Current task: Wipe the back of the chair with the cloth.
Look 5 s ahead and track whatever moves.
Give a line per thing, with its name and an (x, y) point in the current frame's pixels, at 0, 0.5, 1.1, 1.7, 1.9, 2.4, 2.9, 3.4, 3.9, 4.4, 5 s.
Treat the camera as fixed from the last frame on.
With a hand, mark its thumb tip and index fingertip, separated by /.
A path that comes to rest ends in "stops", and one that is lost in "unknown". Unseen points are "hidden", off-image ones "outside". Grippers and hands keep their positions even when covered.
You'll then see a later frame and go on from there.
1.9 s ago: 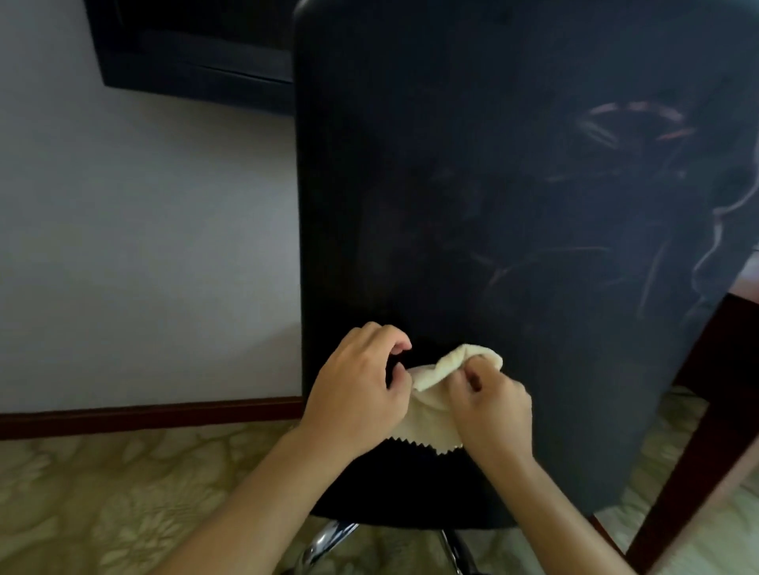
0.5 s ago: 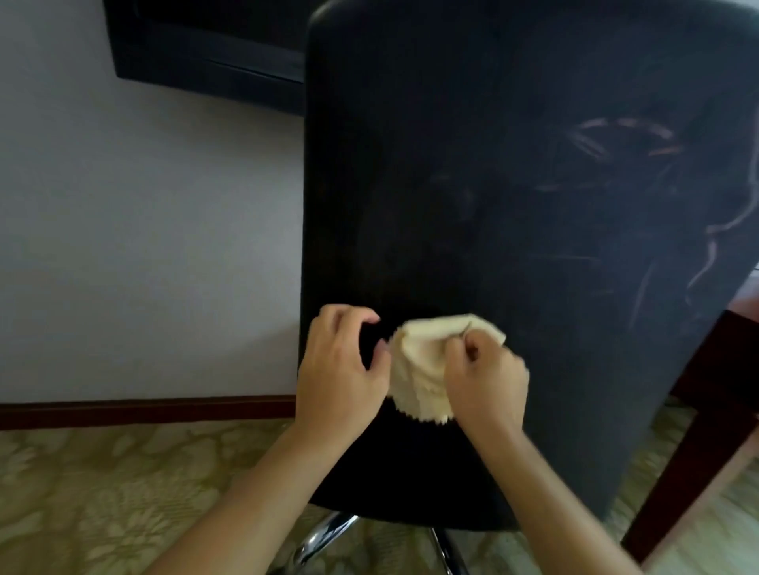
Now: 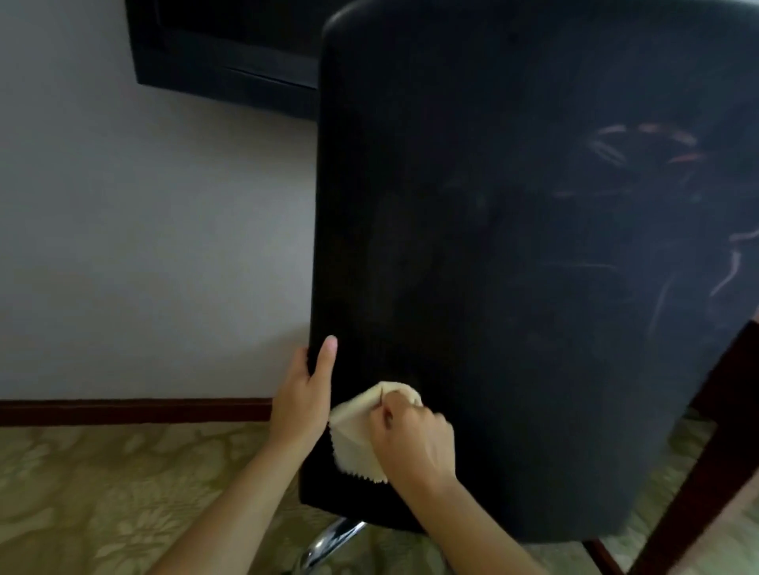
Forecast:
pale yellow cloth with zigzag edges: (364, 424) (336, 330) (330, 320) (346, 285) (358, 352) (388, 223) (365, 457) (366, 447) (399, 425) (380, 389) (377, 389)
left hand: (331, 337)/(327, 337) (326, 350)/(334, 354) (321, 365)/(334, 363) (327, 352)/(337, 354) (325, 353)/(338, 355) (333, 352)/(337, 377) (338, 354)/(338, 365) (347, 362)/(344, 378) (345, 360)/(343, 373) (343, 360)/(345, 370) (342, 358)/(341, 367)
right hand: (378, 395)/(381, 410) (350, 301)/(355, 318) (362, 263)/(371, 292) (369, 254)/(392, 225) (367, 376)/(370, 360) (381, 240)/(408, 234) (359, 461)/(373, 465) (357, 448)/(362, 469) (399, 422)/(386, 443) (389, 381)/(371, 398) (377, 385)/(360, 398)

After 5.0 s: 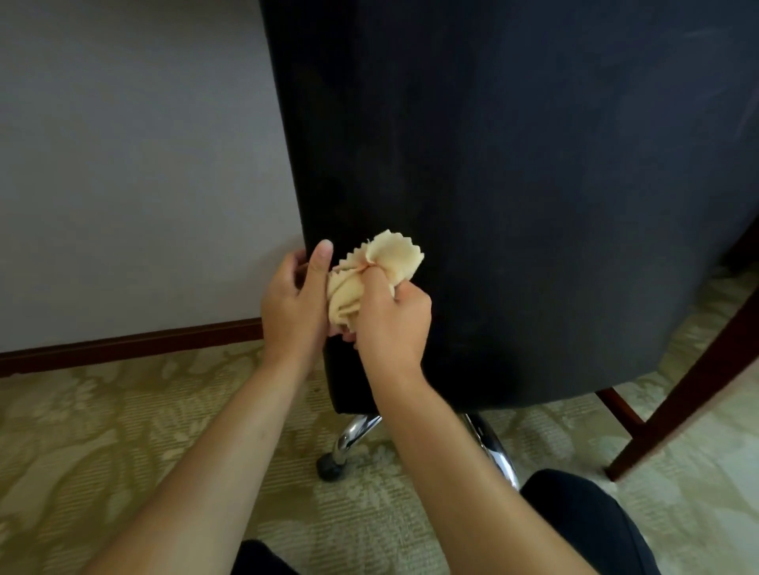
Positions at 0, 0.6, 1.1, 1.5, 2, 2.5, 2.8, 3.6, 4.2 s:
pale yellow cloth with zigzag edges: (370, 273) (417, 323) (459, 377) (521, 242) (515, 281) (517, 140) outside outside outside
left hand: (322, 242)/(327, 257) (320, 243)/(329, 260) (319, 249)/(323, 261) (412, 318)/(377, 266) (480, 279)/(468, 202) (493, 87)/outside outside outside outside
right hand: (369, 268)/(351, 285) (429, 315)/(432, 347) (466, 365)/(448, 373) (527, 227)/(507, 246) (498, 296)/(499, 317) (490, 155)/(478, 133) outside outside outside

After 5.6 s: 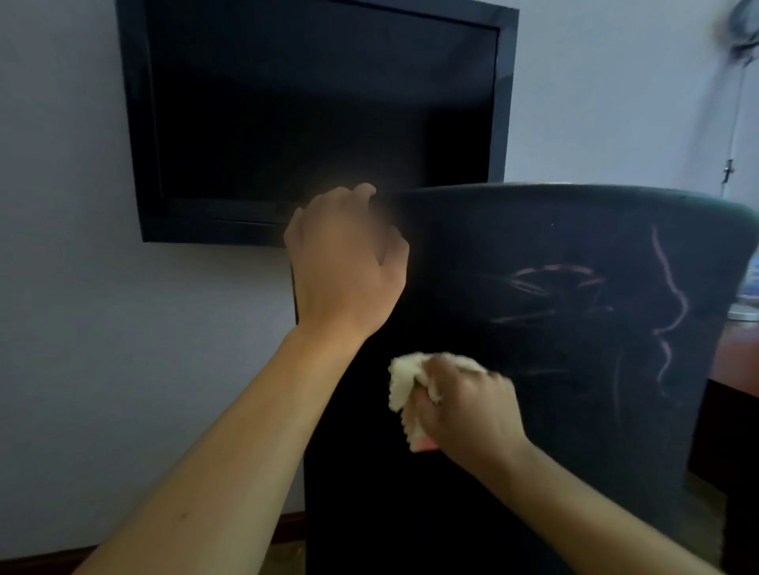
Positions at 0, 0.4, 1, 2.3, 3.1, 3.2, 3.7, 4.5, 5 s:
pale yellow cloth with zigzag edges: (415, 384) (414, 386) (437, 345) (497, 334) (535, 256) (505, 343) (527, 335) (545, 333) (558, 361)
left hand: (391, 227)/(366, 194) (389, 227)/(364, 194) (392, 228)/(366, 195) (504, 206)/(500, 179) (507, 205)/(504, 183) (508, 205)/(506, 183) (508, 231)/(514, 186) (526, 341)/(551, 321) (545, 366)/(555, 361)
right hand: (418, 381)/(429, 382) (412, 385)/(423, 381) (441, 332)/(452, 340) (492, 331)/(511, 340) (523, 243)/(556, 265) (502, 341)/(524, 352) (518, 322)/(536, 343) (604, 172)/(612, 218) (660, 166)/(685, 216)

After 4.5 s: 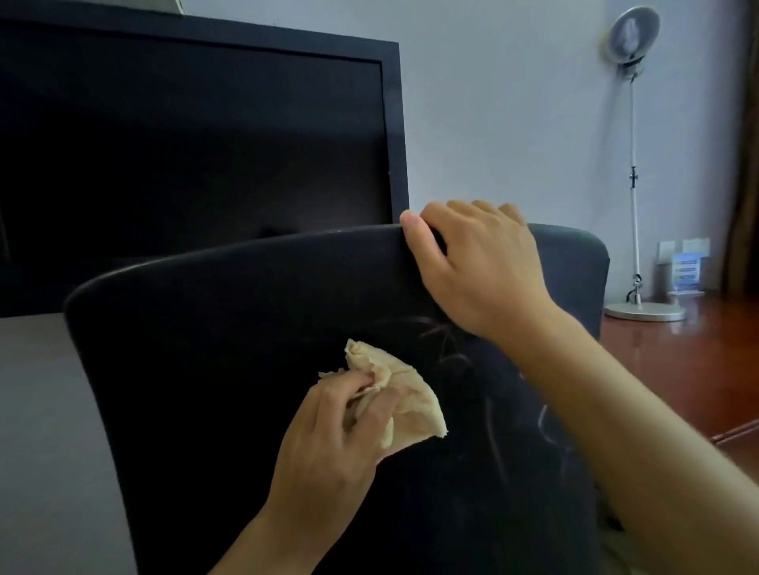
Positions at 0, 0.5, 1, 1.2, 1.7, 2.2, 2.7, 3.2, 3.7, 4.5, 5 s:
pale yellow cloth with zigzag edges: (391, 395) (422, 420) (466, 401) (433, 276) (507, 419) (494, 480) (527, 382) (528, 353) (549, 351) (574, 362) (494, 328)
left hand: (378, 404)/(389, 382) (410, 428)/(417, 422) (455, 418)/(460, 402) (421, 281)/(405, 264) (484, 418)/(492, 425) (476, 501)/(485, 495) (501, 409)/(513, 395) (498, 372)/(507, 355) (532, 358)/(529, 357) (556, 355)/(525, 352) (466, 297)/(450, 297)
right hand: (410, 211)/(436, 258) (482, 196)/(518, 248) (485, 195)/(522, 245) (485, 197)/(519, 247) (489, 196)/(525, 241) (502, 198)/(544, 238) (575, 225)/(562, 242) (590, 267)/(564, 275) (584, 315)/(559, 334) (592, 317)/(561, 331) (592, 316)/(561, 338)

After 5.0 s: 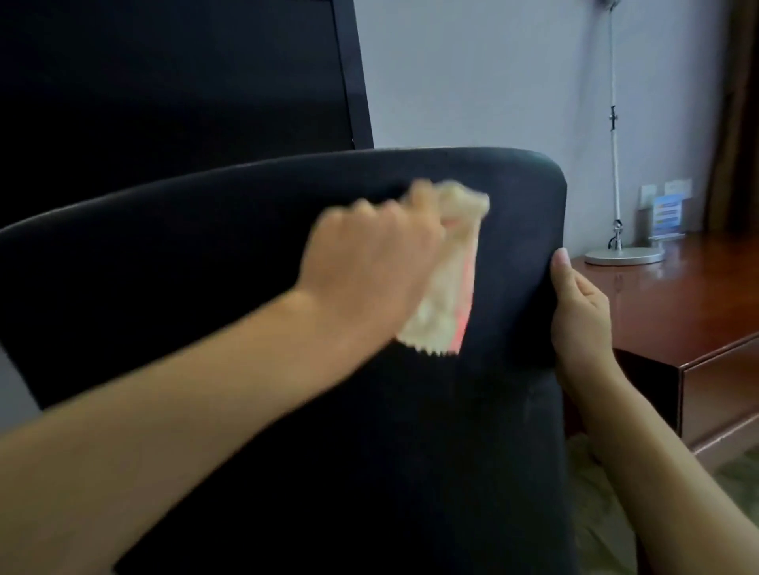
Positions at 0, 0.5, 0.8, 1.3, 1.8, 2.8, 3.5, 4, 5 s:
pale yellow cloth with zigzag edges: (444, 267) (477, 291) (458, 331) (458, 343) (416, 304) (524, 349) (556, 459) (547, 444) outside
left hand: (412, 236)/(395, 238) (427, 270)/(422, 249) (423, 309)/(410, 298) (423, 319)/(410, 312) (375, 234)/(365, 260) (496, 314)/(475, 331) (535, 441)/(523, 446) (533, 402)/(512, 402) outside
right hand: (554, 251)/(523, 276) (555, 251)/(528, 283) (554, 250)/(534, 293) (555, 250)/(524, 275) (557, 249)/(525, 275) (556, 253)/(529, 277) (554, 253)/(520, 277) (555, 260)/(533, 288) (719, 290)/(704, 308)

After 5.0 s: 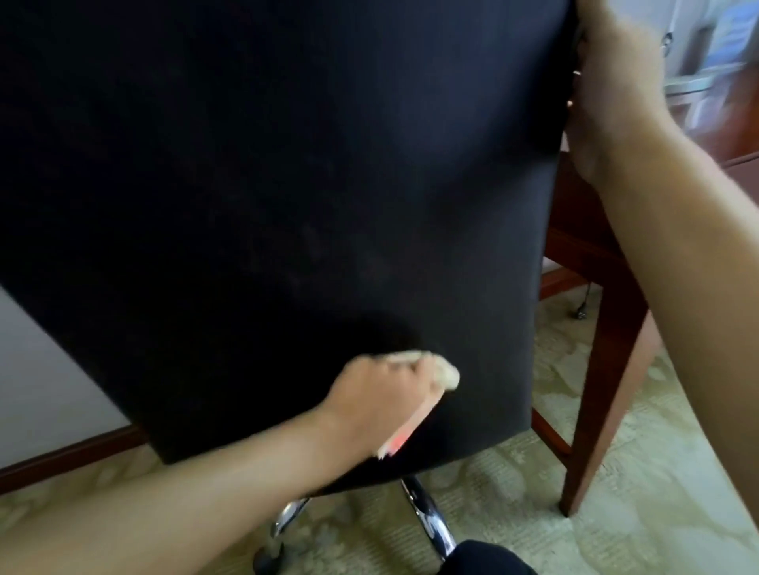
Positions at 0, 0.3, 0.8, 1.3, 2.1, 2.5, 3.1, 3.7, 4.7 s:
pale yellow cloth with zigzag edges: (425, 394) (423, 193) (426, 3) (439, 121) (85, 0) (243, 162) (295, 130) (152, 45) (271, 88)
left hand: (415, 375)/(403, 376) (388, 160)/(372, 146) outside (398, 72)/(378, 57) outside (203, 119)/(175, 102) (259, 123)/(212, 68) outside (227, 45)/(197, 26)
right hand: outside (628, 3)/(575, 60) outside/(564, 78) outside/(581, 55) (554, 14)/outside outside outside outside outside

